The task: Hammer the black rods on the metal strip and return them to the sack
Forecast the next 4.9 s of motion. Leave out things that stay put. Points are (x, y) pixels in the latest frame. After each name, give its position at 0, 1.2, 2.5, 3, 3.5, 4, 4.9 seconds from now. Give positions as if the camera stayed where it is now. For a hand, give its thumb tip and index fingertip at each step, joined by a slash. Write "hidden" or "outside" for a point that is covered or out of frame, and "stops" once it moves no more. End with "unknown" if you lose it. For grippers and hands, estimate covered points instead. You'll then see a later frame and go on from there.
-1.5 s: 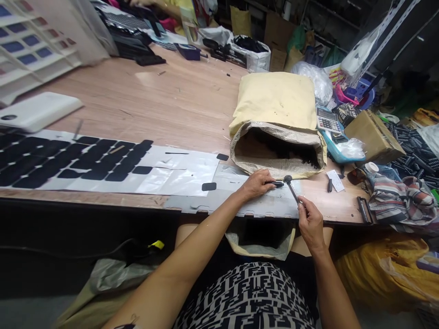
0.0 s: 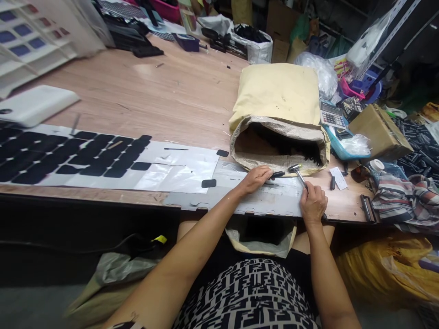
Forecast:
small metal hammer: (302, 180) (302, 181) (301, 182) (302, 181) (303, 183) (292, 192) (300, 181)
short black rod: (276, 175) (263, 218) hidden hidden hidden hidden hidden
left hand: (274, 171)/(272, 181) (263, 217)/(268, 216) (271, 148)/(272, 141) (275, 179)/(276, 177) (274, 184)/(275, 180) (274, 185)/(276, 181) (274, 176)/(274, 178)
right hand: (306, 189)/(306, 182) (307, 191)/(306, 183) (307, 192)/(305, 184) (307, 192)/(305, 184) (307, 194)/(305, 184) (298, 202)/(294, 193) (305, 190)/(304, 183)

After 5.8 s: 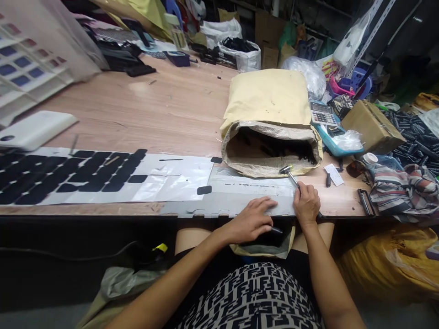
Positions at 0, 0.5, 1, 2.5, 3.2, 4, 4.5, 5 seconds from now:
small metal hammer: (294, 181) (294, 180) (294, 182) (291, 188) (281, 190) (295, 178) stops
short black rod: hidden hidden hidden (270, 182) (267, 180) (269, 173) hidden hidden
left hand: (270, 226)/(271, 227) (276, 204)/(276, 198) (272, 150)/(269, 150) (267, 185)/(271, 181) (268, 185)/(270, 182) (265, 170)/(267, 181) (275, 226)/(275, 219) (272, 154)/(278, 152)
right hand: (299, 190)/(299, 183) (300, 190)/(299, 183) (300, 191)/(299, 184) (296, 198)/(293, 191) (289, 198)/(285, 192) (300, 188)/(299, 182) stops

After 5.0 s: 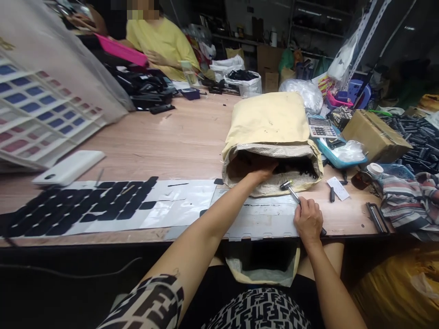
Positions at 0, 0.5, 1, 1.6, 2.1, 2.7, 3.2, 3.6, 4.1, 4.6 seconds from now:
small metal hammer: (294, 196) (295, 196) (294, 197) (290, 204) (286, 206) (296, 193) stops
short black rod: hidden (278, 187) (271, 199) (271, 199) (271, 197) (270, 190) (267, 188) hidden hidden hidden
left hand: (272, 171)/(278, 167) (272, 190)/(275, 186) (272, 204)/(272, 198) (269, 199)/(272, 198) (269, 199)/(271, 199) (266, 190)/(266, 197) (262, 187)/(265, 197) (272, 237)/(271, 238) (272, 205)/(273, 199) (272, 162)/(268, 159)
right hand: (300, 206)/(300, 199) (301, 205)/(300, 198) (299, 206)/(299, 199) (298, 215)/(294, 207) (293, 217)/(289, 210) (302, 202)/(300, 195) (301, 203)/(300, 196) stops

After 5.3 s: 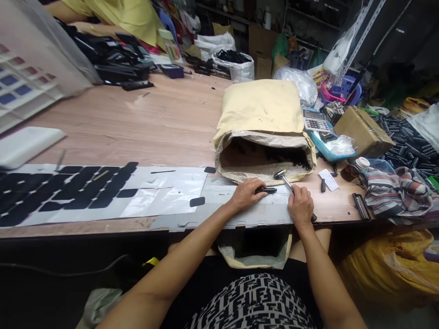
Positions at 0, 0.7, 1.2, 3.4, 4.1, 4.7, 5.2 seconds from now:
small metal hammer: (288, 186) (283, 198) (276, 200) (290, 185) (293, 187) (281, 197) (290, 183)
left hand: (265, 193)/(265, 190) (264, 191)/(265, 189) (264, 191)/(266, 190) (269, 158)/(266, 155) (266, 192)/(265, 189) (265, 192)/(265, 189) (265, 188)/(264, 188)
right hand: (293, 193)/(292, 187) (290, 208)/(286, 199) (284, 207)/(279, 200) (294, 194)/(294, 187) (298, 195)/(294, 187) (287, 207)/(283, 198) (297, 192)/(294, 185)

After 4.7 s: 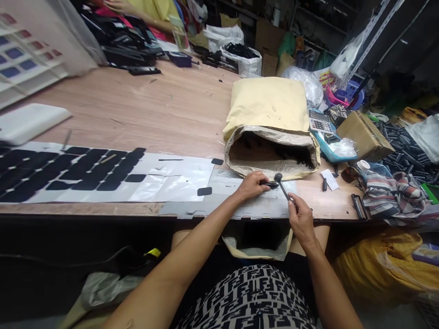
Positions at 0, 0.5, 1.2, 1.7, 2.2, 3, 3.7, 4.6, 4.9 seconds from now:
small metal hammer: (285, 193) (294, 180) (294, 182) (294, 181) (293, 182) (293, 182) (286, 191) (295, 181) (295, 181)
short black rod: (269, 184) (270, 182) (272, 198) hidden hidden hidden hidden hidden hidden
short black rod: hidden hidden hidden hidden hidden (269, 185) (269, 183) (270, 180) (271, 226)
left hand: (269, 188)/(269, 185) (269, 184)/(269, 184) (269, 195)/(266, 201) (280, 171)/(274, 176) unknown
right hand: (291, 202)/(287, 194) (300, 190)/(297, 183) (299, 190)/(298, 184) (298, 191)/(297, 184) (297, 191)/(297, 185) (300, 190)/(298, 184) (293, 201)/(288, 194) (301, 190)/(299, 184) (301, 190)/(300, 184)

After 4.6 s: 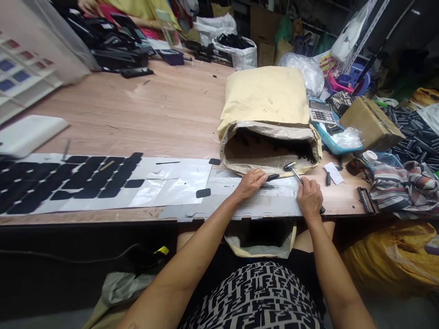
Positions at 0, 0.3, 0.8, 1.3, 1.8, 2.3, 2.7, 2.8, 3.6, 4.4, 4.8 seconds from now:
small metal hammer: (298, 176) (298, 176) (298, 177) (297, 177) (297, 177) (290, 187) (283, 187) (280, 190) (297, 174) stops
short black rod: (271, 177) (274, 224) hidden hidden hidden hidden hidden hidden hidden hidden hidden
left hand: (268, 176)/(264, 185) (270, 221)/(271, 220) (258, 156)/(262, 155) unknown
right hand: (304, 185)/(302, 179) (304, 186)/(302, 179) (303, 186)/(302, 180) (302, 187)/(301, 180) (303, 186)/(302, 179) (296, 197)/(292, 189) (291, 198)/(287, 191) (289, 199)/(284, 192) (302, 183)/(301, 177) stops

